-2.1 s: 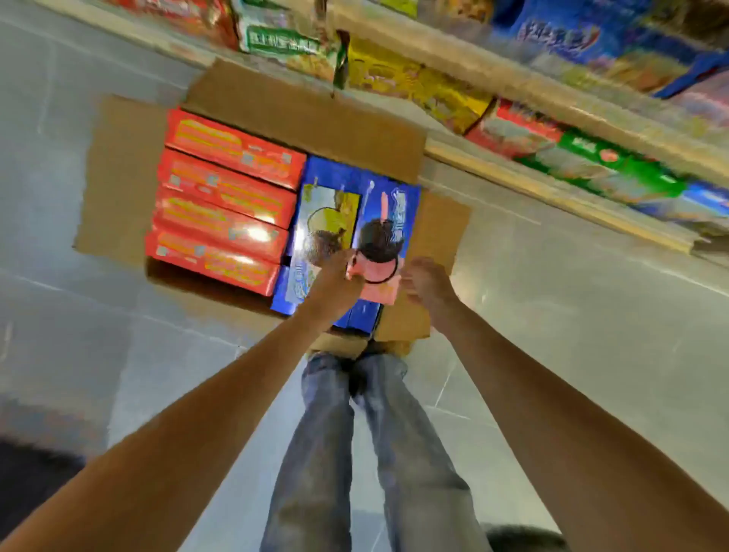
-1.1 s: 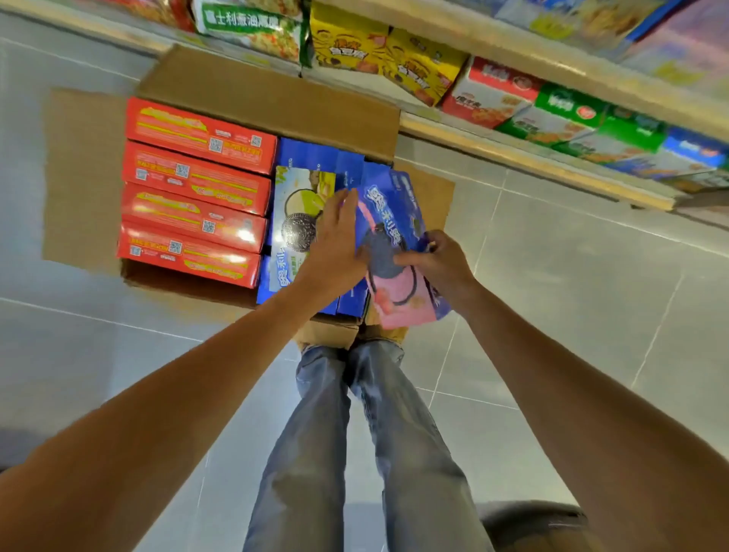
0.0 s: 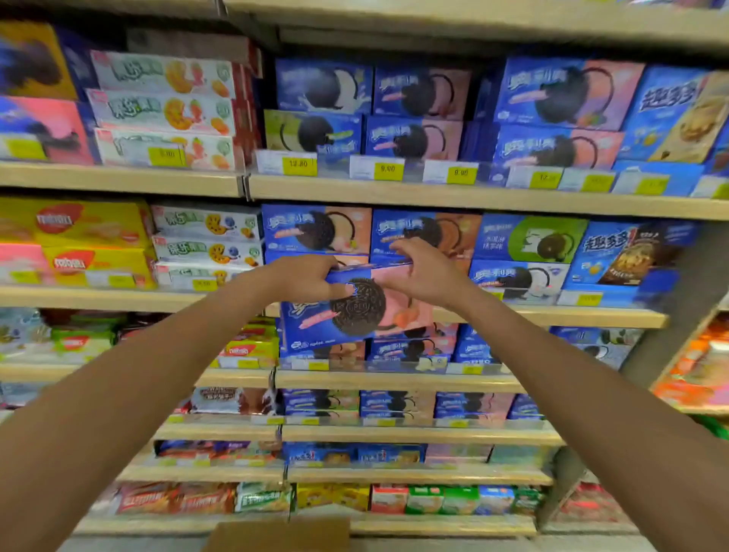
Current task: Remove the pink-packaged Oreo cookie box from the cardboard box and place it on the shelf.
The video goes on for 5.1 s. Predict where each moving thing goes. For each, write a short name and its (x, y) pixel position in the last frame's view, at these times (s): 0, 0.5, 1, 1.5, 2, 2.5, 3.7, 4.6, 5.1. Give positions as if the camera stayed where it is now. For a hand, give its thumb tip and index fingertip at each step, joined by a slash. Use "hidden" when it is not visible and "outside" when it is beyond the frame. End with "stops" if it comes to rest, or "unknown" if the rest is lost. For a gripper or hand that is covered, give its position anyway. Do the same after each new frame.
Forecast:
pink and blue Oreo box: (357, 308) (396, 171) (397, 94) (406, 89) (422, 89) stops
green and white Oreo box: outside outside outside outside outside outside outside outside (264, 457)
left hand: (354, 288)/(338, 278) (381, 149)/(365, 147) (357, 104)/(353, 105) (369, 94)/(342, 85) (382, 111)/(382, 91) (389, 113)/(383, 108) outside outside (250, 457)/(244, 442)
right hand: (373, 280)/(390, 245) (442, 142)/(443, 146) (429, 91)/(446, 95) (431, 108)/(439, 97) (443, 112)/(441, 116) (420, 109)/(414, 103) outside outside (289, 395)/(300, 412)

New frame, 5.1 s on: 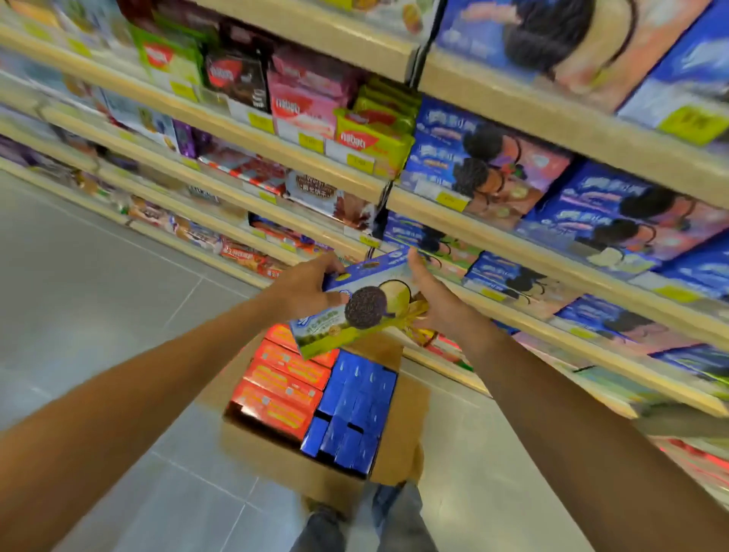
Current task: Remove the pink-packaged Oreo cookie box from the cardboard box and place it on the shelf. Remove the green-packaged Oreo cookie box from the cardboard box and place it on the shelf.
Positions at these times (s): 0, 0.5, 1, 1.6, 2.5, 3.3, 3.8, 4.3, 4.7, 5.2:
green and white Oreo box: (361, 305) (382, 106) outside outside outside outside stops
left hand: (347, 299)/(344, 280) (351, 44)/(345, 8) unknown
right hand: (411, 248)/(411, 268) outside/(459, 45) unknown

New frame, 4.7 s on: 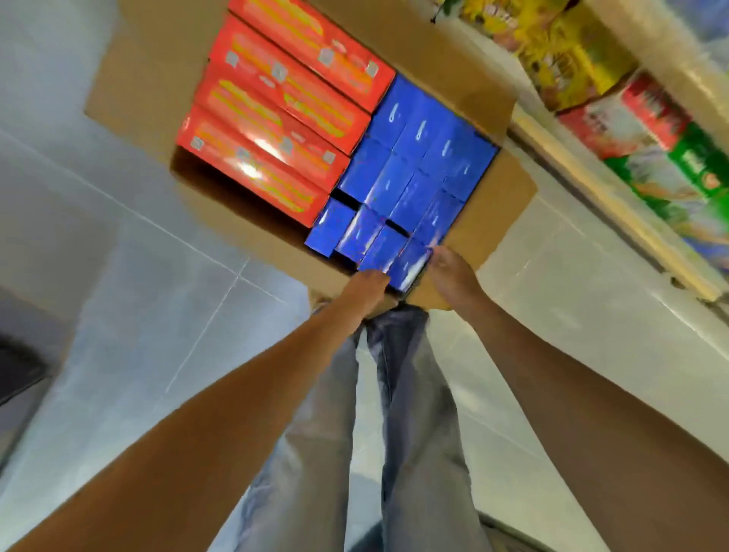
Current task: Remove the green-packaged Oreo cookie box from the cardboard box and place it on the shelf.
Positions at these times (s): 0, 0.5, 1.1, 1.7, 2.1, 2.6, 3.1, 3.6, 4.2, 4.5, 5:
pink and blue Oreo box: (409, 265) (403, 267) (432, 283) hidden hidden hidden hidden hidden hidden hidden hidden
left hand: (382, 286)/(380, 284) (381, 286)/(385, 281) (379, 262)/(394, 265) unknown
right hand: (428, 263)/(425, 258) (413, 268)/(418, 244) (447, 268)/(472, 252) unknown

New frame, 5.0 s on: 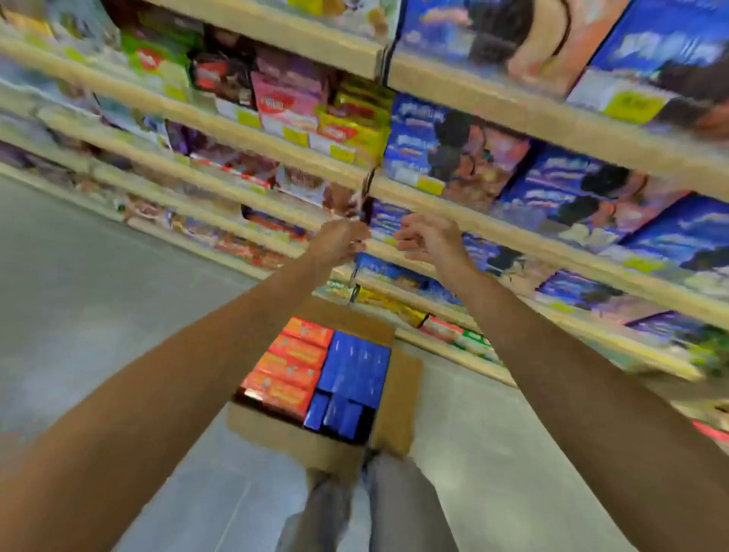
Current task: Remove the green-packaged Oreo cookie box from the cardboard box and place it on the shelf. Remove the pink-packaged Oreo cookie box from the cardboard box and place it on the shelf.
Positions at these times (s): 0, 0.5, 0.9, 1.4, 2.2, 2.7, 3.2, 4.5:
white and blue Oreo box: (350, 420) (350, 420) (352, 420) (361, 419) (364, 354) (435, 155) outside outside
left hand: (368, 228)/(371, 231) (332, 405)/(335, 399) (343, 432)/(344, 433) (330, 424)/(337, 418) (371, 321)/(369, 299) (356, 116)/(376, 130) unknown
right hand: (405, 221)/(402, 223) (361, 396)/(358, 399) (355, 422)/(360, 428) (359, 414)/(363, 420) (386, 318)/(401, 294) (504, 151)/(505, 199) unknown

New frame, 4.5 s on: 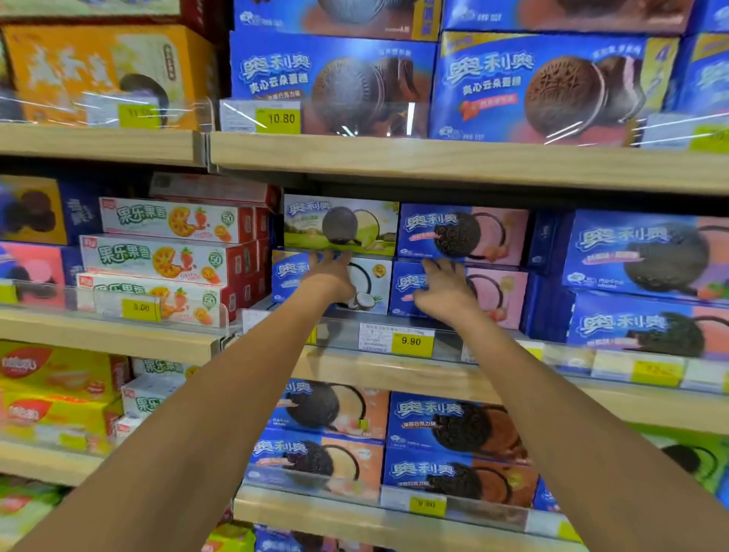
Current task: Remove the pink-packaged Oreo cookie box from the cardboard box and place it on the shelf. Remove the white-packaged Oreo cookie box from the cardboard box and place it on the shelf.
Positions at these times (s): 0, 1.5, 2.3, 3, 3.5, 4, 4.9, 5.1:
white and blue Oreo box: (331, 282) hidden hidden hidden hidden hidden (314, 281) (314, 281)
pink and blue Oreo box: outside outside outside outside outside outside (421, 262) (435, 258)
left hand: (345, 285)/(345, 249) outside outside outside outside outside (344, 269)/(342, 258) (364, 268)/(358, 245)
right hand: (417, 292)/(425, 258) outside outside outside outside outside (510, 223)/(523, 243) (498, 233)/(499, 238)

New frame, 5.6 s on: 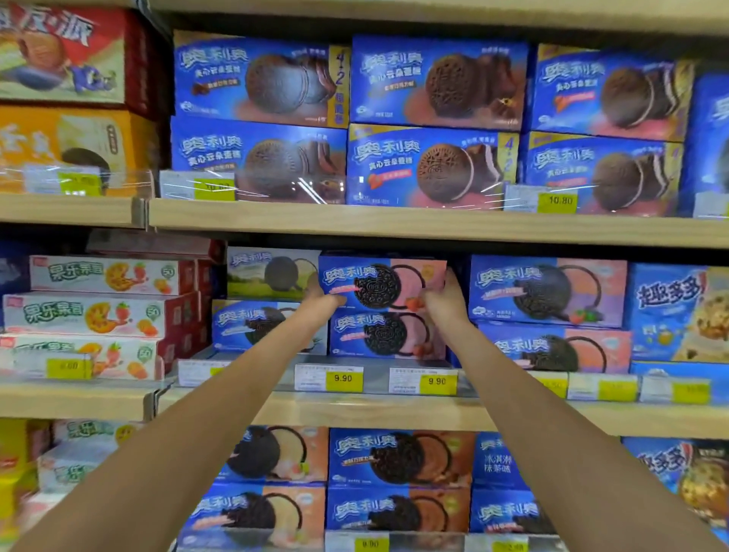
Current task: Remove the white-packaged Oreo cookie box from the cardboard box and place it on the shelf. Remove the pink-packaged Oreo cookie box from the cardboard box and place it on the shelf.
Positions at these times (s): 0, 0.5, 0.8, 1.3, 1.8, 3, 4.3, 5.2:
blue and lime-green Oreo box: outside outside outside outside outside outside outside (241, 338)
left hand: (343, 300)/(328, 278) (343, 307)/(341, 291) (340, 315)/(343, 303) (289, 353)/(296, 350) outside unknown
right hand: (419, 301)/(431, 272) (422, 297)/(435, 283) (416, 302)/(417, 294) (349, 344)/(338, 342) outside outside outside (300, 354)/(327, 339)

